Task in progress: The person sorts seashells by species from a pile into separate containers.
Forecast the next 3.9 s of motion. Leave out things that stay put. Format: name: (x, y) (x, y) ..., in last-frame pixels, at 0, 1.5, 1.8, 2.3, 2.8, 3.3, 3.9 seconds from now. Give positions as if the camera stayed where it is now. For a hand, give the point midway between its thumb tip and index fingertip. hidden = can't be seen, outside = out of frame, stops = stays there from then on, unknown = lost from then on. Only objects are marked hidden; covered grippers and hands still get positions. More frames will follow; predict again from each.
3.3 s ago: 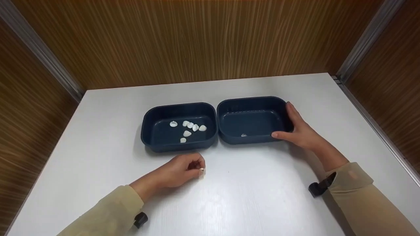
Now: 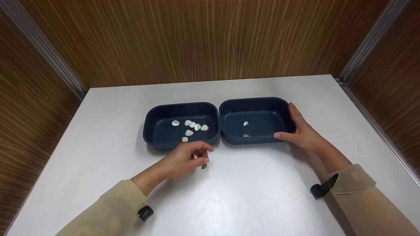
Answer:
small brownish seashell: (204, 167) (204, 166) (204, 166) (204, 166) (204, 166) (206, 163) (214, 145)
left hand: (215, 154) (208, 165) (207, 165) (207, 165) (207, 166) (208, 162) (218, 144)

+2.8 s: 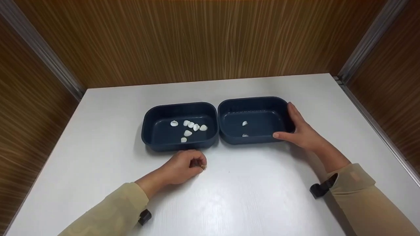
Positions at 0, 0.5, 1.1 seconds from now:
small brownish seashell: (203, 167) (205, 164) (213, 145)
left hand: (206, 167) (207, 163) (217, 145)

